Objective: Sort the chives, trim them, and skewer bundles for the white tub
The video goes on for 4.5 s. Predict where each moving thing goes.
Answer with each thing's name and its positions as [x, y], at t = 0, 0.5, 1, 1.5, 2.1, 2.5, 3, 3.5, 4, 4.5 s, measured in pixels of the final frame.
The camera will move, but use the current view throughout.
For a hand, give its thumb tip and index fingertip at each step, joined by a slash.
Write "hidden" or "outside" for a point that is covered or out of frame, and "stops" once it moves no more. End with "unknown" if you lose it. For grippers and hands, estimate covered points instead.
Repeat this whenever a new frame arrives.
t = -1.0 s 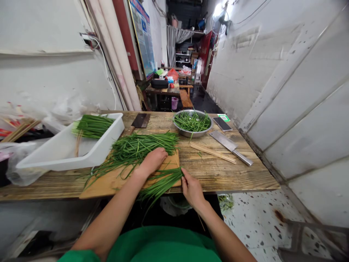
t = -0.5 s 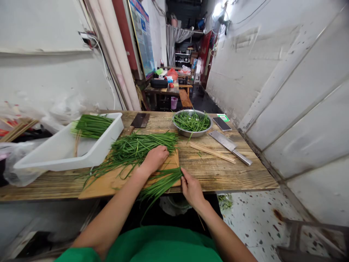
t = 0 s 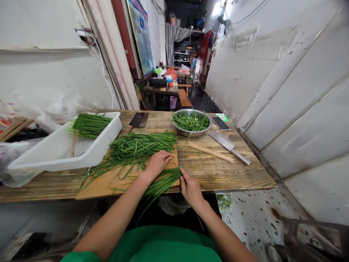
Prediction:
left hand: [172, 158]/[172, 158] [171, 157]/[171, 160] [173, 159]/[173, 160] [176, 163]/[176, 166] [166, 154]/[167, 156] [167, 156]/[168, 157] [168, 158]/[170, 156] stops

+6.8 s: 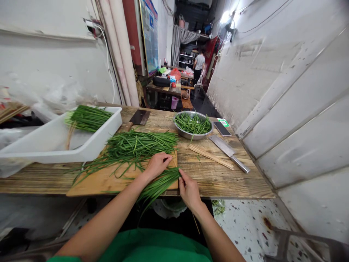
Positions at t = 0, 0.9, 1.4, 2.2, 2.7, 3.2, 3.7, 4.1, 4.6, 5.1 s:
left hand: [171, 159]/[173, 160] [171, 159]/[173, 161] [167, 158]/[169, 159] [172, 158]/[174, 158] [172, 159]/[174, 158] [173, 159]/[174, 159] [173, 160]/[174, 160] [171, 163]/[173, 166] [165, 153]/[165, 155] [166, 155]/[166, 157]

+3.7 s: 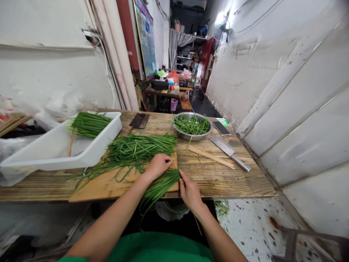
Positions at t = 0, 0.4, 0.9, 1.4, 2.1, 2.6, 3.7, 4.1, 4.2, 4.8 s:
left hand: [172, 162]/[174, 162] [170, 165]/[173, 168] [165, 155]/[165, 157] [165, 158]/[166, 159] [170, 162]/[173, 162] stops

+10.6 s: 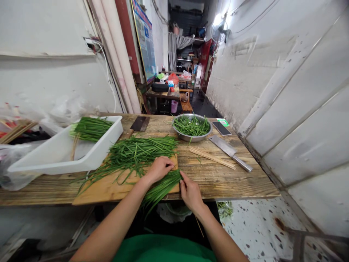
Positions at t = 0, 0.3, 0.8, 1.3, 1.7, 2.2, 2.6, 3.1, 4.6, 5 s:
left hand: [174, 167]/[176, 168] [167, 161]/[170, 161] [167, 161]/[167, 163] [165, 161]/[167, 162] [169, 160]/[170, 162] [171, 162]/[170, 166] [172, 163]/[172, 166] [175, 168]/[176, 171] [170, 163]/[173, 161] [172, 163]/[172, 164]

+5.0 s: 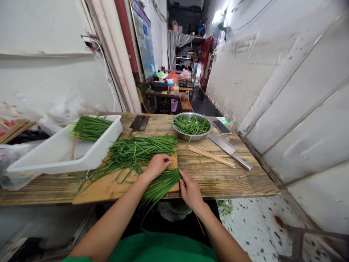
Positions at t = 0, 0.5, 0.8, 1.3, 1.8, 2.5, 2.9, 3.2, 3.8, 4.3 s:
left hand: [171, 162]/[172, 163] [171, 163]/[172, 163] [172, 163]/[172, 164] [174, 169]/[176, 170] [168, 161]/[170, 162] [171, 162]/[171, 166] [172, 162]/[172, 165] [172, 162]/[173, 165] [172, 162]/[172, 166] [175, 167]/[176, 171]

